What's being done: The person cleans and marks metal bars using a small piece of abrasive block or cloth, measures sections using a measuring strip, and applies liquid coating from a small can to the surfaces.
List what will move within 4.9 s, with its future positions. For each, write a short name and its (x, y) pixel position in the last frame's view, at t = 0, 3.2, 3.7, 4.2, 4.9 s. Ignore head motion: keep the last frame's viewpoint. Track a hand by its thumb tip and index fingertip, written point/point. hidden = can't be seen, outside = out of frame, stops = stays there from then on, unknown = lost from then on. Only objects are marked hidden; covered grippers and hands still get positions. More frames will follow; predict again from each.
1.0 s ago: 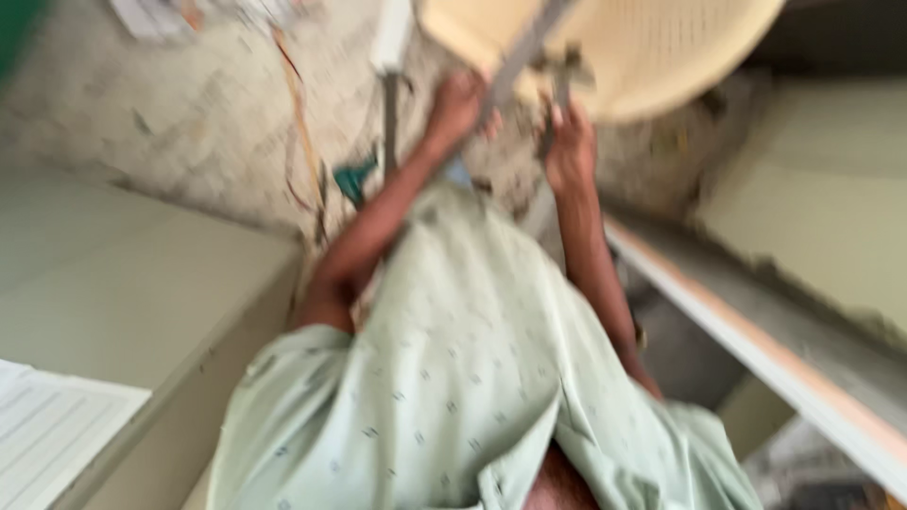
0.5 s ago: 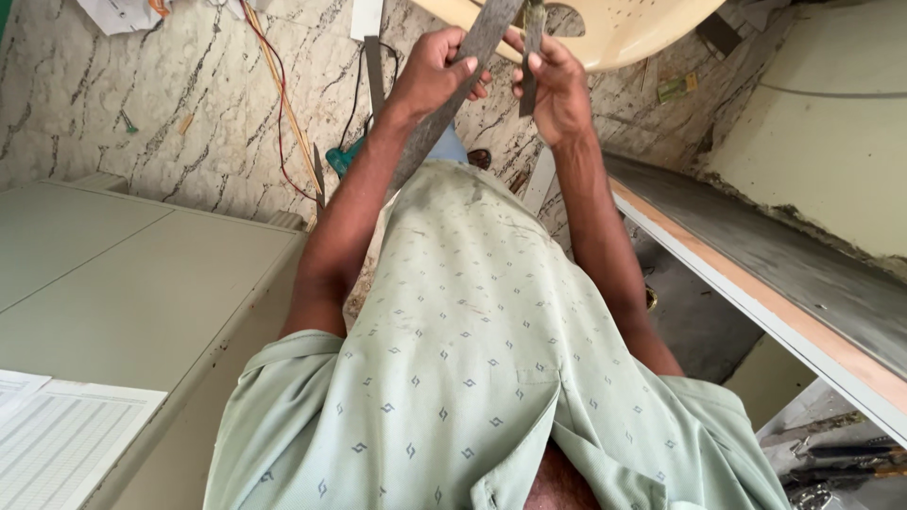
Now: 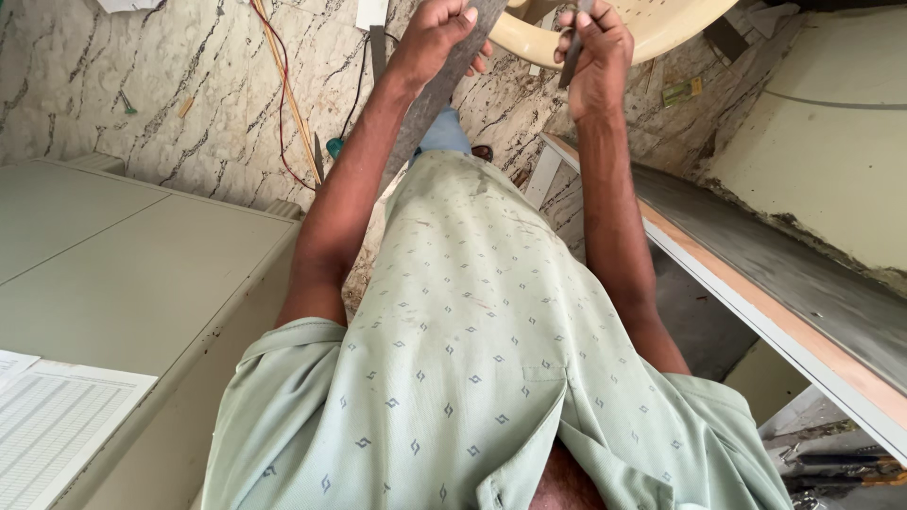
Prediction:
long grey strip: (444, 82) (465, 57) (439, 70) (463, 65) outside
small flat glue spreader: (574, 45) hidden hidden hidden (577, 103)
left hand: (471, 10)/(483, 26) (388, 106)/(411, 134) (379, 95)/(389, 122) (399, 104)/(402, 136) (437, 41)/(428, 71)

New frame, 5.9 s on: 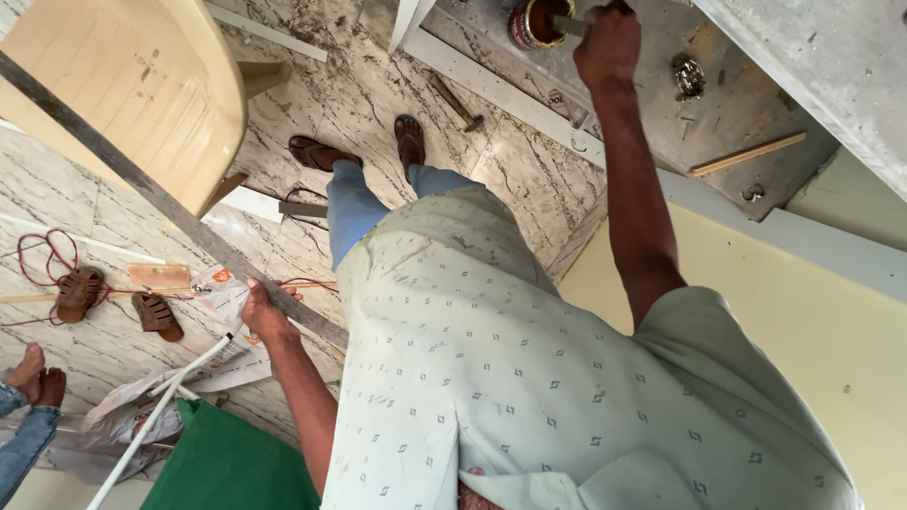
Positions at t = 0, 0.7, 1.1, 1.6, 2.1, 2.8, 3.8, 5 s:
long grey strip: (163, 203) (149, 190) (152, 201) (142, 214) (140, 203) (139, 207) stops
small flat glue spreader: (572, 27) (545, 20) (553, 35) (564, 55) (551, 55) (556, 49) (556, 67) (582, 34)
left hand: (248, 280)/(271, 282) (252, 283)/(276, 286) (244, 282)/(267, 284) (227, 285)/(253, 288) (231, 278)/(253, 279) (233, 278)/(258, 281) (234, 277)/(257, 279) (231, 271)/(256, 272)
right hand: (594, 33)/(588, 20) (551, 31)/(558, 18) (545, 34)/(549, 30) (585, 67)/(583, 60) (565, 77)/(565, 59) (554, 77)/(553, 56) (561, 66)/(563, 55) (579, 55)/(556, 43)

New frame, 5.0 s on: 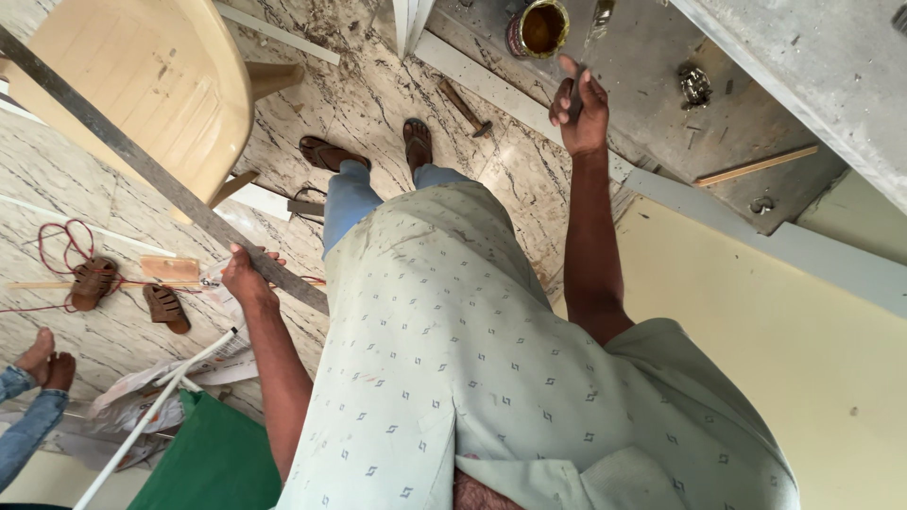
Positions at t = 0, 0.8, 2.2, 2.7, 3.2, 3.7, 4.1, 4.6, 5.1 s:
long grey strip: (159, 178) (248, 241) (240, 229) stops
small flat glue spreader: (588, 60) (262, 147) (223, 160) (256, 193) (222, 128) (232, 153) hidden hidden hidden
left hand: (233, 245)/(257, 250) (254, 250)/(270, 248) (243, 235)/(263, 237) (257, 233)/(266, 228) (245, 228)/(266, 235) (255, 232)/(260, 225) stops
right hand: (584, 79)/(563, 66) (288, 150)/(262, 148) (227, 152)/(242, 164) (260, 188)/(272, 199) (220, 130)/(213, 141) (243, 142)/(242, 156) (243, 107)/(245, 122) unknown

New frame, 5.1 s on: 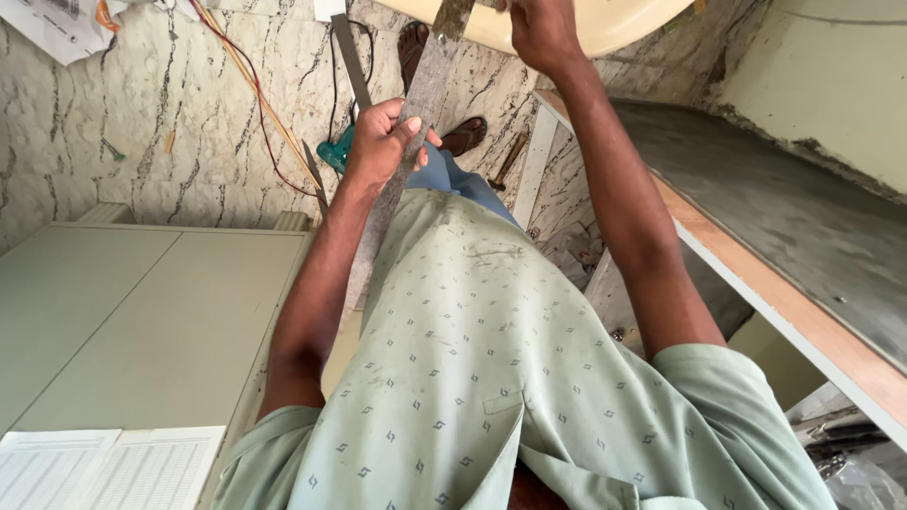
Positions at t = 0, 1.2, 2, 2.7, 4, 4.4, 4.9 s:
long grey strip: (419, 102) (424, 103) (421, 105) (413, 102) (412, 102) (409, 118) (411, 120)
small flat glue spreader: hidden (459, 37) (489, 9) (457, 35) (454, 36) (433, 84) (442, 13)
left hand: (420, 117)/(425, 122) (426, 114)/(433, 119) (421, 121)/(433, 112) (420, 114)/(430, 108) (416, 105)/(426, 97) (415, 97)/(425, 85) (416, 100)/(426, 81)

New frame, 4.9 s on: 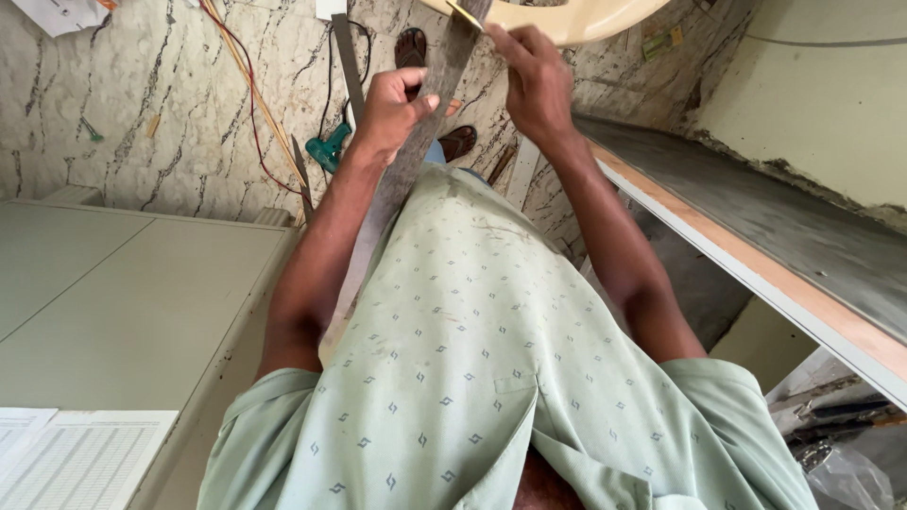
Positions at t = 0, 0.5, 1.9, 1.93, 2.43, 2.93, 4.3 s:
long grey strip: (428, 116) (431, 115) (423, 107) (421, 108) (432, 74) (471, 15) (571, 15)
small flat glue spreader: (471, 18) (444, 25) (463, 60) (483, 55) (603, 111) (662, 235) hidden
left hand: (436, 97)/(447, 81) (437, 93)/(448, 81) (430, 88)/(444, 66) (431, 93)/(444, 67) (420, 100)/(423, 109) (431, 110)/(426, 110) (516, 102)/(506, 111)
right hand: (506, 56)/(482, 38) (492, 54)/(466, 39) (510, 85)/(482, 66) (515, 81)/(488, 57) (601, 126)/(595, 117) (646, 256)/(650, 249) unknown

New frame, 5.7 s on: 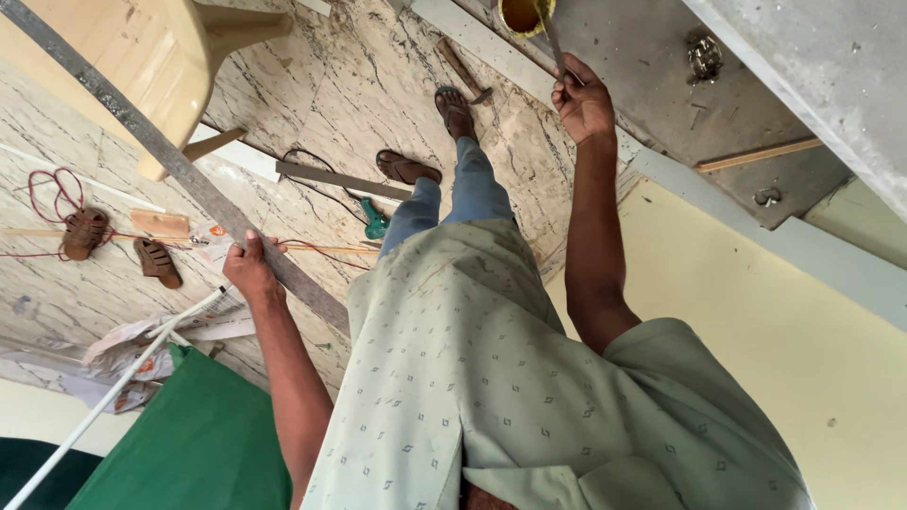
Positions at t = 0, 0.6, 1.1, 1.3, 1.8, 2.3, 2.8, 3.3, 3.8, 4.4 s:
long grey strip: (180, 169) (184, 167) (183, 163) (184, 164) (183, 166) (196, 176) (232, 244) (240, 253) (232, 252) (227, 244)
small flat glue spreader: (553, 42) (560, 47) (554, 43) (558, 39) (541, 48) (540, 53) (454, 68) (193, 169) (203, 164) (202, 168)
left hand: (250, 229)/(258, 234) (251, 230)/(257, 234) (252, 230)/(259, 233) (252, 229)/(259, 233) (251, 227)/(258, 231) (253, 225)/(260, 229) (244, 248)/(255, 250) (240, 252)/(242, 245) (222, 240)/(225, 235) (226, 239)/(230, 235)
right hand: (568, 78)/(569, 53) (567, 63)/(559, 50) (559, 62)/(546, 57) (563, 56)/(541, 51) (545, 67)/(537, 43) (542, 52)/(524, 50) (455, 84)/(441, 71) (225, 159)/(200, 168) (221, 147)/(199, 159) (215, 165)/(215, 166)

